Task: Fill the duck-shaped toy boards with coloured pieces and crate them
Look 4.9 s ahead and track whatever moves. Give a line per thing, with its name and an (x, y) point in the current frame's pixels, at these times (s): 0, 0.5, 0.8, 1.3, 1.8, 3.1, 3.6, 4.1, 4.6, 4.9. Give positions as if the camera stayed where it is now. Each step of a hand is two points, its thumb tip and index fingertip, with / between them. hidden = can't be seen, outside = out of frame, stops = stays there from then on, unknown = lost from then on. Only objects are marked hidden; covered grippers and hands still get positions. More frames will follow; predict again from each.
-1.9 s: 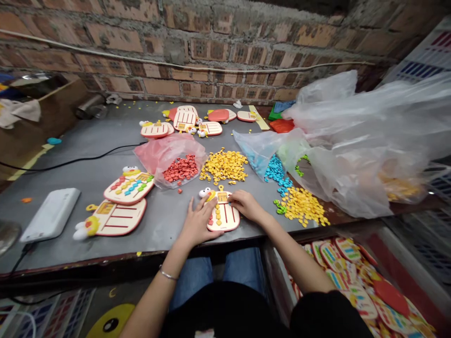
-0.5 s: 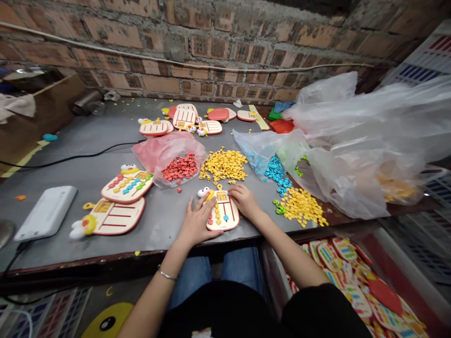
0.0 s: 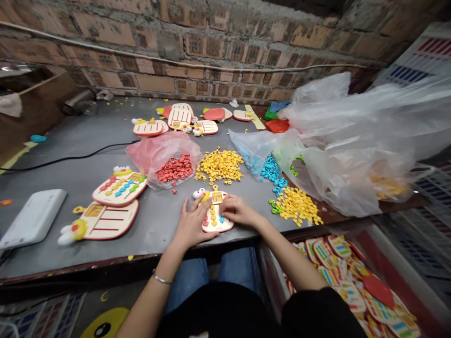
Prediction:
small blue toy piece: hidden (260, 178) (234, 188) (226, 203) (221, 213) stops
small green toy piece: hidden hidden hidden hidden hidden hidden (272, 195) (228, 198) (233, 218) (233, 218)
right hand: (221, 214)/(221, 216) (261, 181)/(258, 182) (236, 191)/(236, 190) (226, 203)/(223, 205) (263, 191)/(260, 192) (228, 210)/(228, 211) (269, 199)/(264, 200) (223, 197)/(223, 200) (277, 209)/(271, 209) (238, 198)/(236, 199)

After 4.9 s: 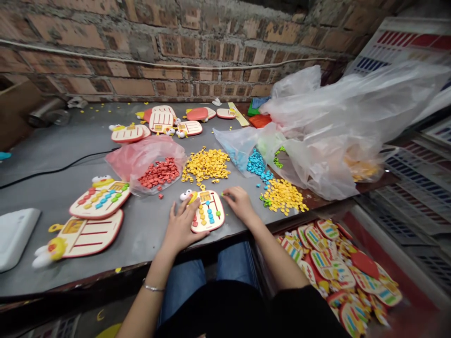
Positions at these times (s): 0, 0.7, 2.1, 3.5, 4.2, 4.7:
right hand: (225, 195)/(223, 196) (262, 199)/(257, 198) (266, 199)/(263, 199) (213, 199)/(212, 203) (242, 190)/(239, 192) (214, 192)/(213, 196)

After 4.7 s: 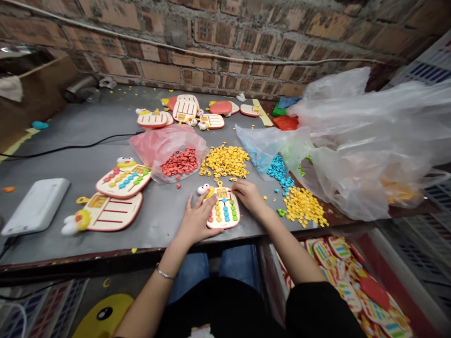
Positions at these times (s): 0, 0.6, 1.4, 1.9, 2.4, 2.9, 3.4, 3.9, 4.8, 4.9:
cream and red duck-shaped toy board: (223, 209) (222, 209) (233, 220) hidden hidden hidden hidden hidden hidden hidden
cream and red duck-shaped toy board: (212, 121) (212, 121) (212, 121) (212, 121) (212, 121) (212, 120) (227, 127) (212, 210) (219, 212) (218, 211)
small red toy piece: (178, 186) (178, 186) (178, 186) (178, 186) (178, 186) (178, 186) (178, 186) (178, 186) (174, 193) (184, 195)
left hand: (222, 229)/(219, 197) (221, 231)/(219, 197) (219, 242)/(212, 200) (213, 221)/(215, 201) (189, 223)/(190, 208) (184, 221)/(184, 206) (184, 221)/(185, 206) (193, 228)/(193, 210) (206, 232)/(208, 220) (205, 232)/(206, 220)
right hand: (233, 190)/(231, 194) (229, 196)/(227, 189) (249, 205)/(249, 204) unknown

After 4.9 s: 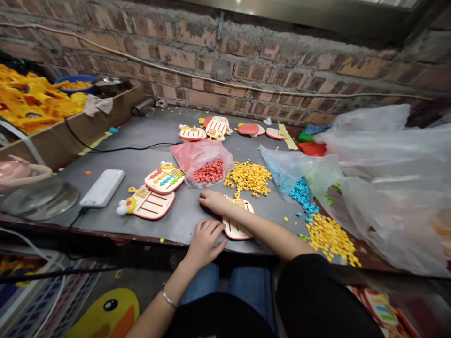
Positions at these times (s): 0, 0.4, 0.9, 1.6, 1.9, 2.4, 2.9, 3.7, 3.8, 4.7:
small red toy piece: (209, 200) (249, 216) (249, 216) (249, 209) (249, 206) (232, 211) (231, 232) stops
small red toy piece: hidden hidden hidden hidden hidden hidden hidden (240, 188) (247, 199) (232, 223)
left hand: (225, 238)/(227, 227) (229, 229)/(228, 212) (233, 230)/(230, 208) (235, 235)/(231, 204) (236, 236)/(230, 203) stops
right hand: (202, 200)/(199, 201) (250, 192)/(246, 192) (275, 218)/(269, 213) (249, 203)/(245, 203) (248, 209)/(246, 207) (231, 212)/(230, 205) (230, 207)/(226, 199) (239, 189)/(237, 187) (246, 197)/(244, 196) (228, 221)/(228, 217)

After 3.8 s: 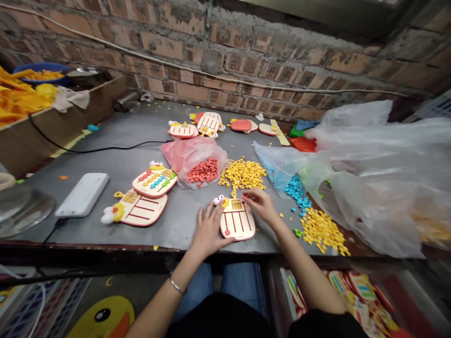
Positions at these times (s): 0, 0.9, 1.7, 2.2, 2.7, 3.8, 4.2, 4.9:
small red toy piece: (244, 198) (229, 224) stops
right hand: (243, 197)/(241, 196) (226, 222)/(225, 218) (230, 183)/(227, 183) (248, 207)/(245, 208) (227, 215)/(224, 207) (247, 206)/(246, 210) (230, 216)/(225, 209) (247, 191)/(246, 191)

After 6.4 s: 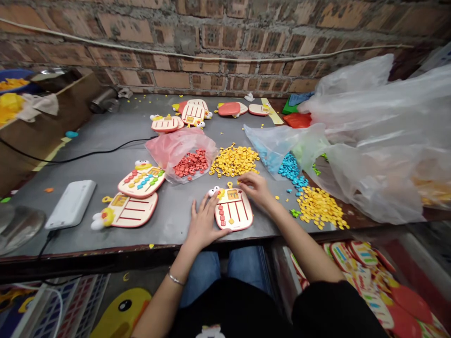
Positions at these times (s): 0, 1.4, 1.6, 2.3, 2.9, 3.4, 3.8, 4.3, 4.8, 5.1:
left hand: (228, 229)/(220, 196) (228, 227)/(220, 196) (228, 227)/(220, 196) (229, 230)/(228, 206) (232, 230)/(234, 210) (234, 232)/(235, 217) (231, 232)/(230, 209) (231, 233)/(233, 210) (231, 233)/(233, 211) (231, 233)/(229, 211)
right hand: (234, 182)/(232, 182) (230, 201)/(227, 202) (229, 205)/(226, 207) (247, 182)/(240, 182) (242, 193)/(240, 195) (240, 202)/(234, 199) (231, 205)/(229, 201) (244, 184)/(243, 184) (240, 195)/(239, 197) (242, 203)/(240, 202)

